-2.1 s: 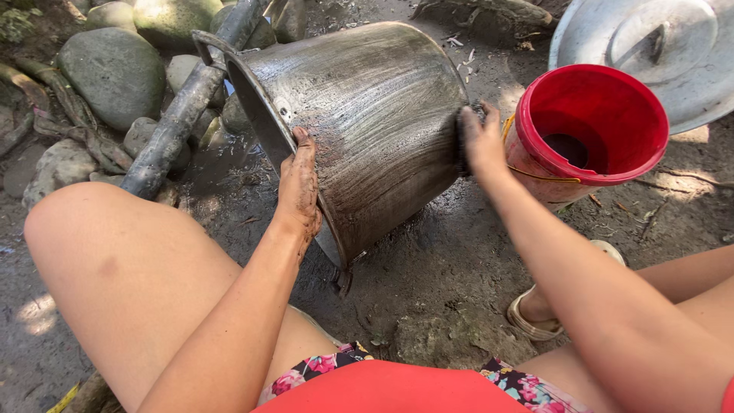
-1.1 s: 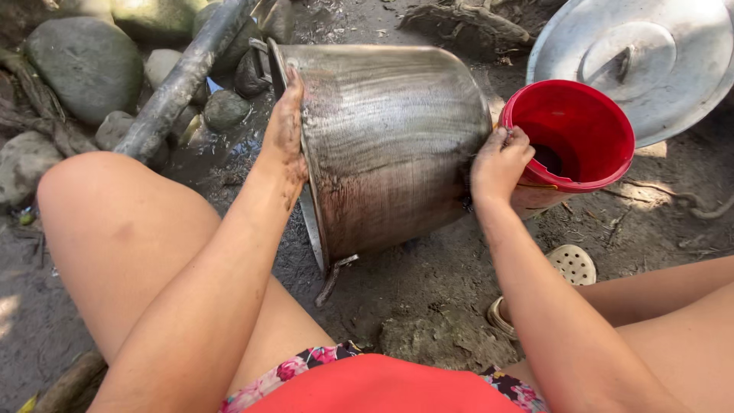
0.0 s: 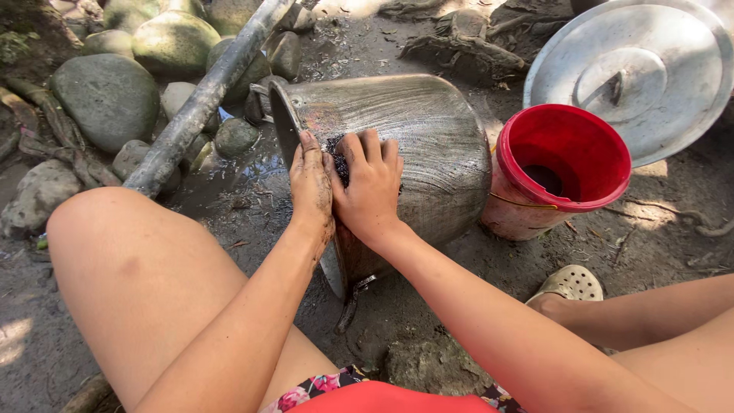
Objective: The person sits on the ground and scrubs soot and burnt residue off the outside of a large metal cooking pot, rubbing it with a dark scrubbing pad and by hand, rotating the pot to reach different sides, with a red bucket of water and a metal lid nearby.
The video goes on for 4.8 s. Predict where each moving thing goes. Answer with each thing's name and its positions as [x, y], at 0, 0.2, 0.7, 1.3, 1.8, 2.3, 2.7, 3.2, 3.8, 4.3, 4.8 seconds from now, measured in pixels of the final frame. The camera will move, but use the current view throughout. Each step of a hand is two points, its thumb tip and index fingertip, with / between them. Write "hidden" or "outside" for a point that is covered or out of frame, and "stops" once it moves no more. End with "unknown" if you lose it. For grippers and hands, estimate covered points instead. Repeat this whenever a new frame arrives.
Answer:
large metal cooking pot: [378, 172] [379, 170] [378, 170] [372, 175] [382, 168] [377, 172] [377, 169] [385, 159] [387, 156] [390, 157] [395, 155]
dark scrubbing pad: [339, 158] [360, 150] [427, 141] [447, 132] [359, 159] [434, 144] [480, 146] [362, 183] [404, 180] [444, 174] [364, 183]
left hand: [304, 133]/[327, 132] [314, 131]/[328, 147] [320, 140]/[326, 161] [315, 135]/[325, 158] [313, 135]/[331, 154] [318, 136]/[329, 159] [312, 134]/[325, 157] [313, 131]/[325, 153] [309, 120]/[323, 145] [315, 120]/[323, 146] [322, 125]/[331, 147]
right hand: [333, 157]/[351, 146] [361, 142]/[376, 136] [422, 124]/[450, 120] [448, 112]/[464, 113] [356, 144]/[376, 141] [432, 131]/[447, 136] [490, 122]/[503, 133] [355, 172]/[372, 169] [403, 158]/[422, 168] [446, 166]/[458, 168] [371, 171]/[386, 168]

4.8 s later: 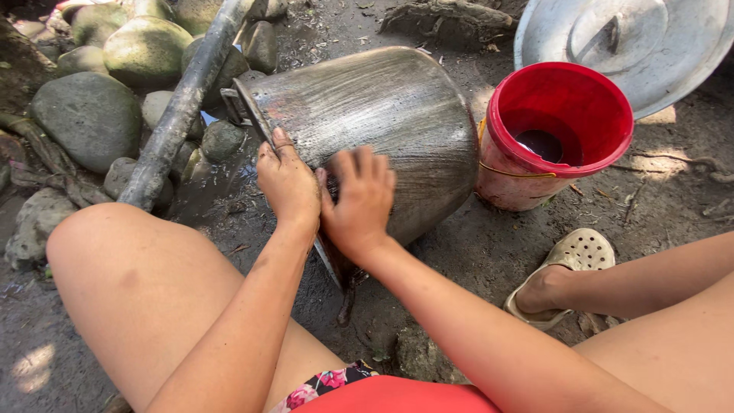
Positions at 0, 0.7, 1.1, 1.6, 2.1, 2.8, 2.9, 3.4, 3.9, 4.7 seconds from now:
large metal cooking pot: [361, 149] [356, 158] [361, 154] [350, 162] [354, 160] [354, 149] [354, 151] [353, 147] [357, 144] [346, 149]
dark scrubbing pad: [333, 184] [442, 126] [327, 125] [445, 101] [371, 122] [316, 171] [321, 175] [412, 175] [333, 210] [310, 176]
left hand: [276, 130]/[292, 151] [276, 141]/[289, 157] [276, 129]/[289, 144] [276, 145]/[289, 165] [271, 135]/[293, 156] [253, 115]/[279, 138] [254, 111]/[278, 136] [253, 100]/[271, 126] [253, 101]/[270, 125] [254, 112]/[270, 131]
right hand: [337, 170]/[353, 165] [438, 105]/[462, 106] [317, 115]/[339, 100] [441, 83]/[463, 84] [358, 111]/[379, 111] [304, 167]/[321, 157] [315, 171]/[331, 162] [411, 166]/[426, 174] [322, 228]/[325, 212] [302, 194]/[301, 179]

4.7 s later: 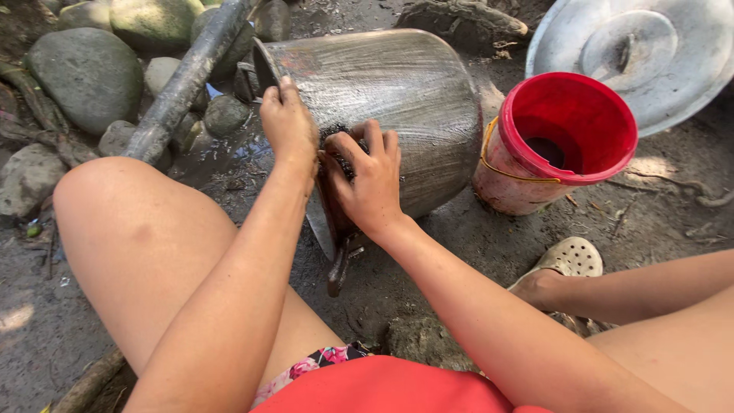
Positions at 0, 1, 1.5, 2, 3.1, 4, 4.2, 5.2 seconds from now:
large metal cooking pot: [369, 128] [369, 138] [374, 133] [378, 134] [383, 131] [394, 125] stops
dark scrubbing pad: [338, 147] [344, 159] [352, 155] [334, 99] [387, 153] [430, 120] [427, 125] [421, 130]
left hand: [284, 80]/[296, 102] [283, 91]/[300, 110] [289, 95]/[305, 107] [290, 97]/[305, 109] [300, 94]/[309, 110] [308, 103]/[314, 125] [317, 99]/[321, 121] [313, 109]/[317, 133]
right hand: [328, 164]/[329, 149] [329, 166]/[335, 153] [335, 158]/[345, 148] [322, 92]/[336, 81] [374, 158]/[386, 142] [416, 112]/[430, 109] [421, 110]/[435, 111] [412, 118]/[427, 116]

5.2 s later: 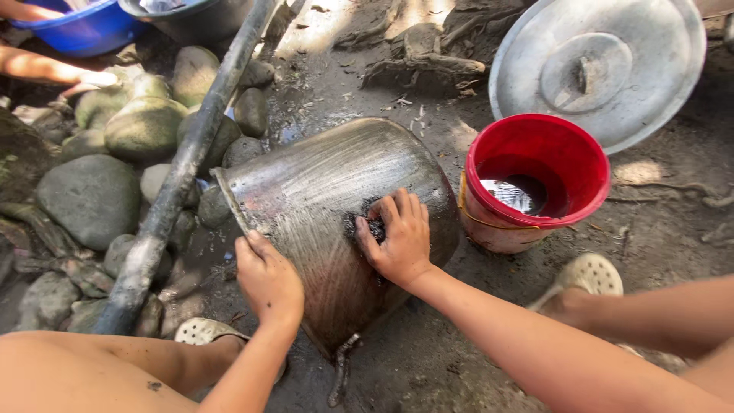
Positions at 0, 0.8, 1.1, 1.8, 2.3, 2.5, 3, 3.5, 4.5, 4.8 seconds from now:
dark scrubbing pad: [369, 227] [348, 247] [333, 260] [266, 205] [286, 252] [282, 238] [269, 181] [332, 201] [416, 187] [433, 180]
left hand: [253, 225]/[264, 242] [237, 215]/[255, 232] [227, 207]/[251, 219] [228, 190]/[253, 191] [216, 168]/[241, 184] [223, 170]/[245, 185] [223, 167]/[248, 181] [224, 173]/[248, 189] [230, 172]/[250, 188] [231, 172]/[251, 192]
right hand: [358, 217]/[374, 212] [336, 247]/[347, 231] [321, 264]/[329, 247] [253, 206]/[264, 196] [268, 251]/[276, 240] [265, 237]/[273, 225] [255, 180]/[268, 174] [316, 197]/[330, 191] [405, 173]/[417, 174] [427, 167]/[437, 170]

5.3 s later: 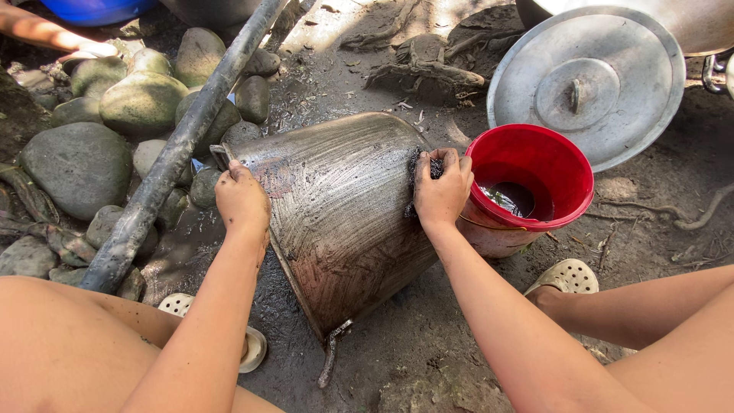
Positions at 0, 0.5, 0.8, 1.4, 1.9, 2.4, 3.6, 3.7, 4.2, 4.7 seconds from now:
dark scrubbing pad: [428, 170] [426, 169] [427, 166] [428, 169] [429, 168] [414, 179] [434, 169] [413, 177] [342, 239] [441, 222]
right hand: [421, 156]/[432, 160] [421, 156]/[431, 160] [421, 154]/[432, 158] [422, 155]/[433, 159] [423, 154]/[434, 158] [408, 166]/[419, 169] [435, 158]/[447, 161] [411, 168]/[423, 169] [332, 230]/[341, 221] [464, 192]/[465, 200]

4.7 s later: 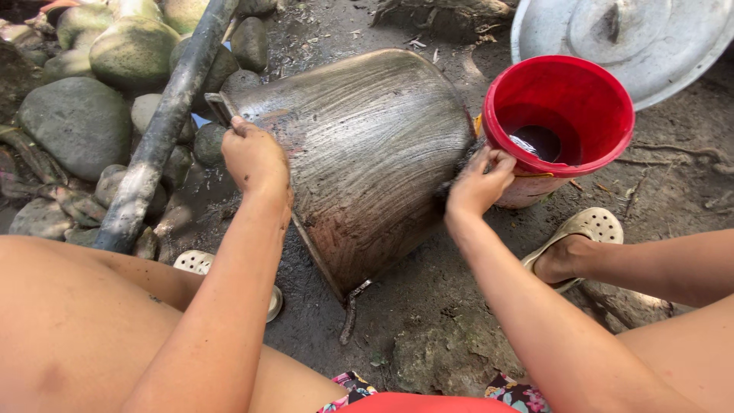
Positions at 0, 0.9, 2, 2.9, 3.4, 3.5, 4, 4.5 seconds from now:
large metal cooking pot: [358, 163] [356, 176] [357, 179] [363, 181] [364, 173] [359, 173] [364, 169] [356, 172]
dark scrubbing pad: [459, 178] [445, 145] [405, 101] [346, 134] [425, 98] [424, 98] [289, 187] [433, 125]
left hand: [232, 117]/[254, 133] [241, 134]/[259, 146] [244, 143]/[266, 157] [250, 152]/[275, 164] [231, 111]/[252, 124] [224, 100]/[244, 115] [223, 109]/[238, 126] [218, 108]/[228, 121]
right hand: [484, 142]/[486, 152] [436, 134]/[454, 125] [400, 86]/[400, 72] [336, 124]/[337, 107] [428, 87]/[433, 67] [428, 89]/[434, 67] [295, 176]/[293, 135] [437, 106]/[442, 84]

